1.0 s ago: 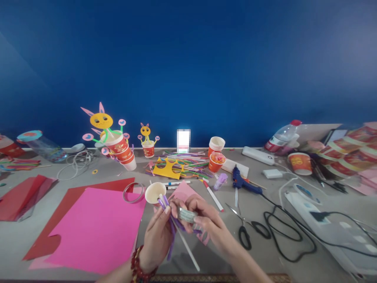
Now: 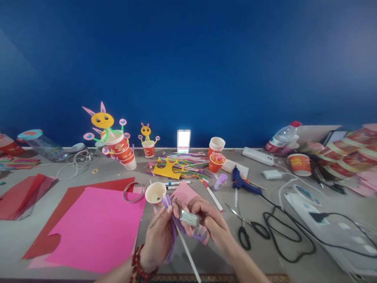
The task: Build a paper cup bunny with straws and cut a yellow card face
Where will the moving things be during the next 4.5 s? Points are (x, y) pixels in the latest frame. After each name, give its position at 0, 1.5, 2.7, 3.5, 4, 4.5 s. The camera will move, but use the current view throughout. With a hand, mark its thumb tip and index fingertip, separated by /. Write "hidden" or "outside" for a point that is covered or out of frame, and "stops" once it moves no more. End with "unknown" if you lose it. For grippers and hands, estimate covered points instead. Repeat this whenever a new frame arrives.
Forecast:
roll of clear tape: (190, 219) (198, 215) (198, 222) (201, 213) (203, 219) (205, 214)
white straw with purple pipe cleaners: (178, 231) (189, 208) (176, 209) (172, 226) (175, 209) (173, 218)
left hand: (175, 205)/(178, 217) (179, 212)/(186, 215) (180, 212)/(179, 227) (177, 207)/(179, 220) (180, 208)/(179, 226) (179, 205)/(182, 221)
right hand: (198, 218)/(197, 223) (194, 213)/(201, 217) (189, 226)/(206, 224) (193, 212)/(192, 215) (195, 226)/(194, 218) (197, 210)/(196, 217)

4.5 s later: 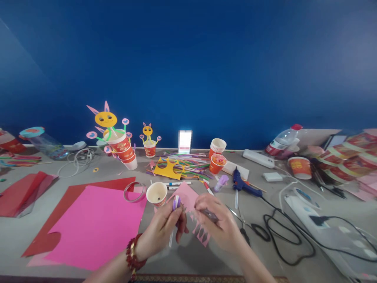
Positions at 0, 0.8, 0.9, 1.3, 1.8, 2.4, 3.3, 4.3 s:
white straw with purple pipe cleaners: (174, 219) (180, 224) (180, 225) (180, 228) (181, 228) (182, 231) (178, 242) (180, 239)
left hand: (181, 206)/(184, 222) (187, 208)/(191, 227) (188, 209)/(194, 229) (189, 212)/(194, 232) (191, 214)/(196, 234) (191, 215)/(197, 237) (196, 221)/(199, 237) (200, 227)/(193, 250)
right hand: (199, 210)/(198, 218) (192, 213)/(191, 222) (190, 210)/(190, 220) (190, 209)/(194, 220) (190, 207)/(192, 215) (189, 207)/(192, 212) (195, 215)/(186, 220) (193, 215)/(195, 220)

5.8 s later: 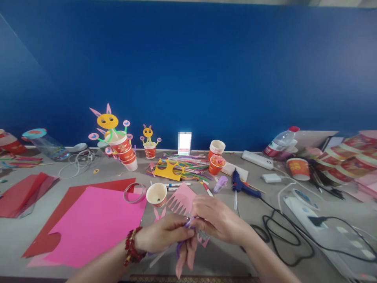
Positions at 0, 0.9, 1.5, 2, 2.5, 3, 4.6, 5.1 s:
roll of clear tape: (199, 228) (200, 231) (200, 233) (197, 224) (186, 210) (185, 212) (187, 210) (189, 227)
white straw with purple pipe cleaners: (178, 240) (179, 242) (179, 240) (177, 233) (177, 242) (175, 242) (171, 241) (176, 231)
left hand: (198, 230)/(195, 249) (200, 230)/(194, 255) (198, 227)/(193, 248) (191, 222)/(189, 244) (190, 229)/(185, 247) (193, 234)/(183, 251) (195, 217)/(187, 234) (189, 213)/(196, 228)
right hand: (193, 223)/(197, 227) (194, 227)/(190, 225) (194, 220)/(193, 220) (198, 226)/(200, 220) (194, 223)/(195, 220) (195, 224)/(194, 222) (192, 218)/(198, 220) (193, 245)/(193, 233)

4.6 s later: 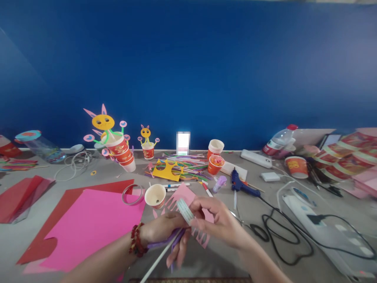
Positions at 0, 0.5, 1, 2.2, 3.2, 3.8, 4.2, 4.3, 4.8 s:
roll of clear tape: (186, 212) (188, 230) (193, 231) (195, 242) (192, 231) (192, 229) (195, 232) stops
white straw with purple pipe cleaners: (170, 244) (175, 234) (176, 233) (179, 232) (179, 224) (178, 225) (179, 218) (179, 220) (183, 212)
left hand: (194, 219)/(186, 236) (188, 215)/(195, 230) (188, 214)/(194, 241) (190, 222)/(192, 243) (186, 218)/(195, 227) (183, 218)/(195, 208) (183, 216)/(191, 215) (183, 213)/(190, 209) (183, 210)/(187, 209)
right hand: (191, 221)/(198, 222) (193, 248)/(192, 236) (204, 245)/(201, 239) (187, 213)/(188, 219) (193, 235)/(198, 215) (198, 244)/(191, 217) (201, 245)/(191, 216) stops

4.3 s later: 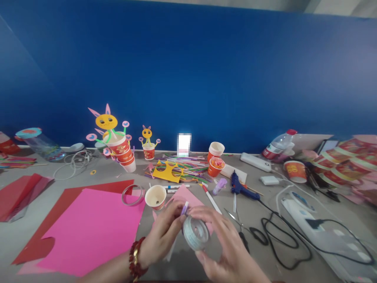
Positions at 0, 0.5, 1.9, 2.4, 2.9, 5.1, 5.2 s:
roll of clear tape: (196, 233) (195, 234) (199, 223) (197, 225) (191, 216) (196, 212) (198, 215)
white straw with purple pipe cleaners: (180, 222) (184, 214) (180, 230) (179, 237) (179, 230) (189, 236) (191, 238)
black-handled scissors: (244, 228) (244, 228) (244, 228) (244, 228) (243, 227) (239, 237) (232, 223)
left hand: (184, 214)/(191, 210) (184, 212)/(188, 211) (185, 211)/(182, 211) (187, 214)/(183, 217) (186, 211)/(184, 214) (183, 211)/(179, 211) (184, 212)/(181, 212)
right hand: (203, 248)/(193, 218) (201, 248)/(192, 219) (204, 235)/(196, 213) (204, 229)/(192, 220) (244, 231)/(243, 226) (238, 249)/(232, 246) (233, 243)/(225, 236)

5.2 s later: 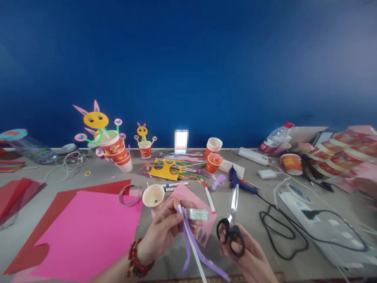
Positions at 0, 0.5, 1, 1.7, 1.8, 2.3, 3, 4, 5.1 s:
roll of clear tape: (198, 215) (197, 211) (195, 206) (198, 206) (200, 206) (199, 208) (194, 200) (200, 207) (204, 212)
white straw with purple pipe cleaners: (191, 239) (189, 236) (189, 236) (194, 239) (195, 239) (193, 242) (191, 237) (195, 240) (188, 250)
black-handled scissors: (232, 221) (223, 210) (222, 210) (217, 203) (216, 202) (215, 201) (213, 250) (204, 240) (230, 216)
left hand: (183, 212)/(180, 212) (182, 213)/(179, 212) (184, 208)/(181, 209) (184, 212)/(180, 212) (186, 213)/(181, 214) (186, 216)/(182, 217) (179, 211)/(177, 211) (185, 220)/(182, 219) (187, 229)/(182, 225)
right hand: (233, 241)/(225, 234) (203, 212)/(206, 204) (201, 206)/(204, 198) (201, 207)/(203, 196) (201, 208)/(203, 197) (201, 206)/(205, 196) (230, 279)/(218, 267) (215, 266)/(208, 251) (212, 224)/(212, 202)

